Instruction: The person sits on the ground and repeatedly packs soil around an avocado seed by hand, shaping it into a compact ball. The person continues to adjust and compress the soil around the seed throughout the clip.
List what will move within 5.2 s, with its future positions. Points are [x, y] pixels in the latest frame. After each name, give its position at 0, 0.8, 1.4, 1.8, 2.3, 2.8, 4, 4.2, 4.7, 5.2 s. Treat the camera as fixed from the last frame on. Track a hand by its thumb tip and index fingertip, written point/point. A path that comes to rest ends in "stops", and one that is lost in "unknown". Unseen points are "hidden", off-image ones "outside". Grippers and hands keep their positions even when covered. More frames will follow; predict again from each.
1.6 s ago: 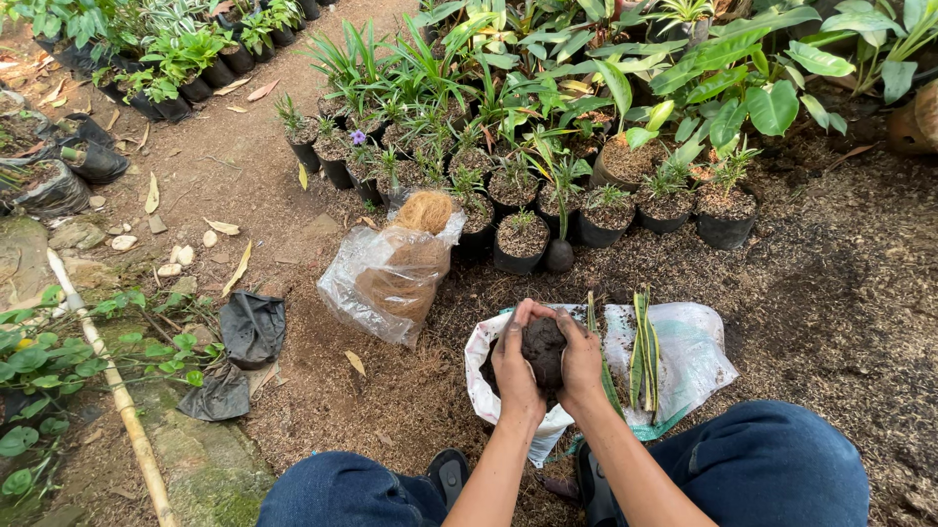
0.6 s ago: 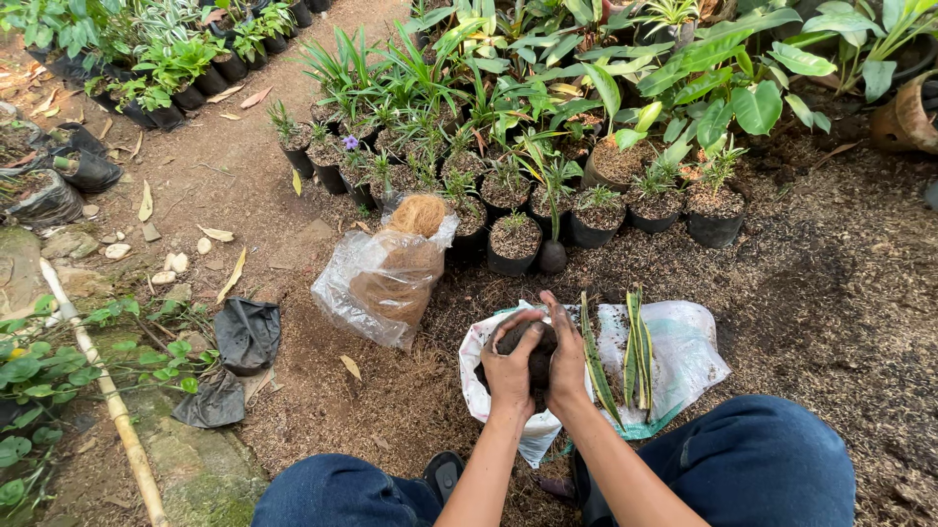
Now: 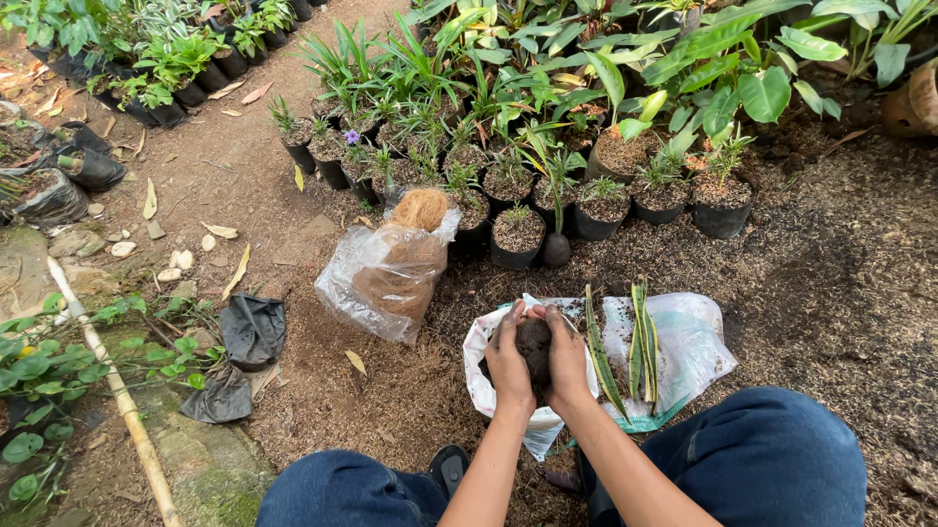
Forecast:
left hand: [510, 314]/[522, 300] [518, 316]/[515, 300] [507, 313]/[514, 294] [508, 312]/[517, 294] [528, 325]/[521, 312] [505, 325]/[521, 309] [493, 318]/[497, 297] [506, 318]/[481, 303] [507, 316]/[511, 297] [538, 325]/[529, 310]
right hand: [552, 311]/[534, 311] [559, 304]/[549, 295] [541, 309]/[532, 317] [545, 311]/[534, 313] [565, 305]/[542, 295] [564, 306]/[534, 301] [551, 304]/[523, 308] [550, 303]/[533, 311] [547, 316]/[538, 312] [563, 312]/[549, 294]

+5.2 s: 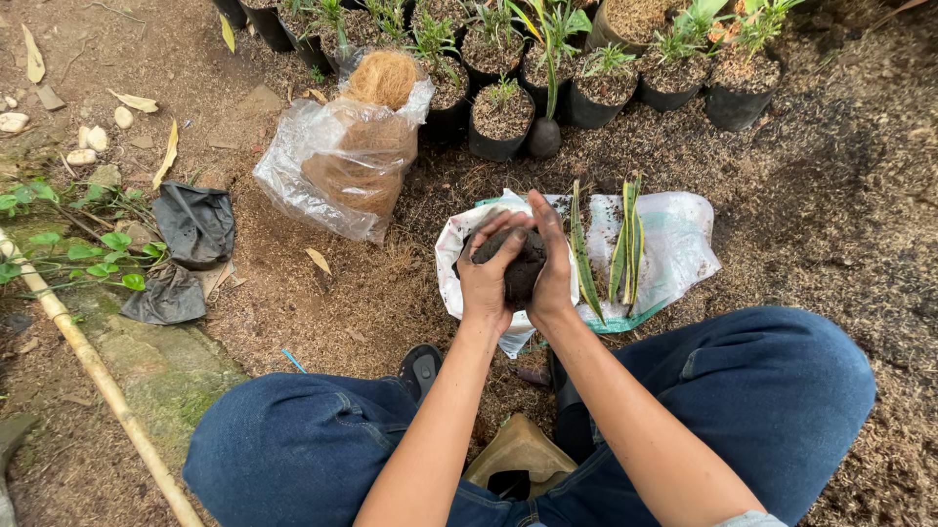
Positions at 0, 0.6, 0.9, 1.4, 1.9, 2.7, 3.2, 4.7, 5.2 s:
left hand: [519, 236]/[509, 216] [515, 237]/[500, 212] [496, 237]/[492, 215] [497, 238]/[496, 216] [476, 223]/[485, 194] [484, 224]/[482, 195] [489, 221]/[484, 194] [489, 227]/[489, 218] [458, 213]/[483, 176]
right hand: [550, 221]/[533, 197] [561, 215]/[529, 199] [563, 216]/[537, 197] [560, 210]/[523, 201] [538, 209]/[510, 226] [515, 218]/[501, 204] [511, 223]/[509, 200] [524, 223]/[532, 188] [535, 216]/[507, 205]

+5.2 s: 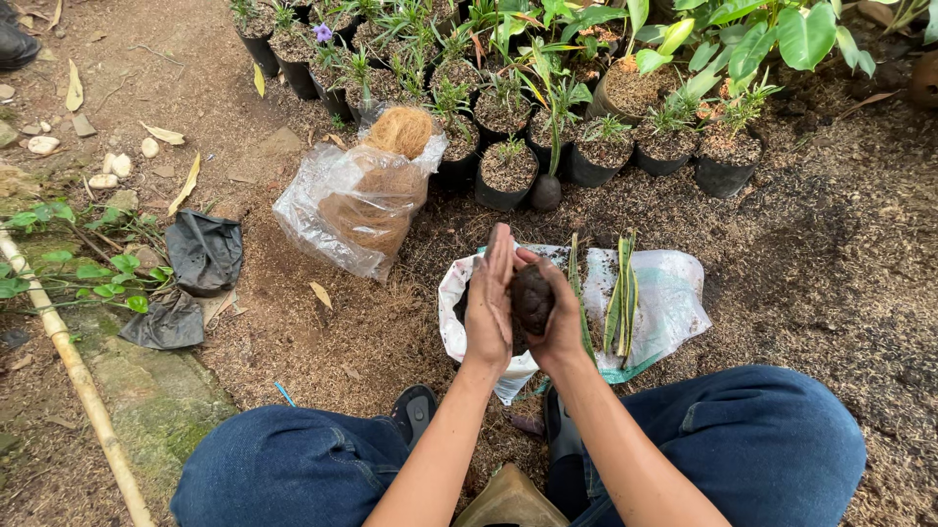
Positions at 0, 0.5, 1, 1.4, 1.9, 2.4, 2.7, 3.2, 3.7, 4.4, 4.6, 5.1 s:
dark soil ball: [531, 299] [519, 296] [520, 300] [522, 308] [524, 306] [522, 303] [516, 299] [500, 305] [496, 305] [518, 308] [516, 309] [531, 312]
left hand: [476, 257]/[499, 225] [502, 269]/[513, 241] [504, 278]/[504, 242] [507, 276]/[498, 238] [513, 269]/[498, 239] [509, 268]/[498, 244] [527, 276]/[504, 250] [476, 275]/[484, 248] [470, 275]/[483, 247] [493, 280]/[471, 253] [490, 281]/[465, 255] [504, 266]/[471, 241]
right hand: [547, 263]/[518, 252] [537, 266]/[518, 248] [524, 269]/[502, 263] [520, 269]/[502, 255] [530, 273]/[505, 266] [530, 270]/[514, 261] [541, 272]/[520, 260] [521, 290]/[516, 265] [517, 280]/[511, 264] [526, 285]/[502, 281] [526, 285]/[502, 282] [544, 269]/[507, 260]

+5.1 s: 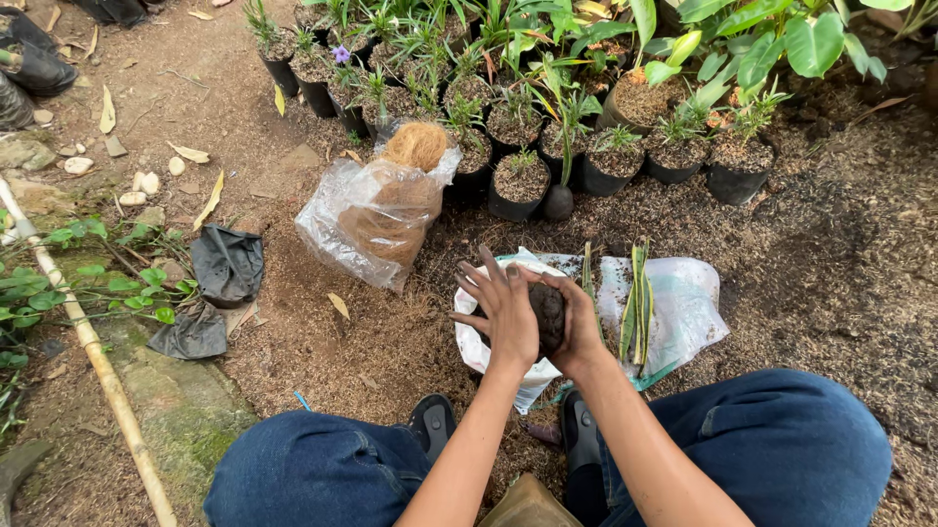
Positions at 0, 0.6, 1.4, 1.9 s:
left hand: [514, 271]/[481, 248] [493, 277]/[469, 256] [497, 266]/[481, 243] [515, 277]/[510, 252]
right hand: [553, 274]/[517, 266] [527, 287]/[501, 293] [549, 261]/[509, 268] [540, 283]/[515, 282]

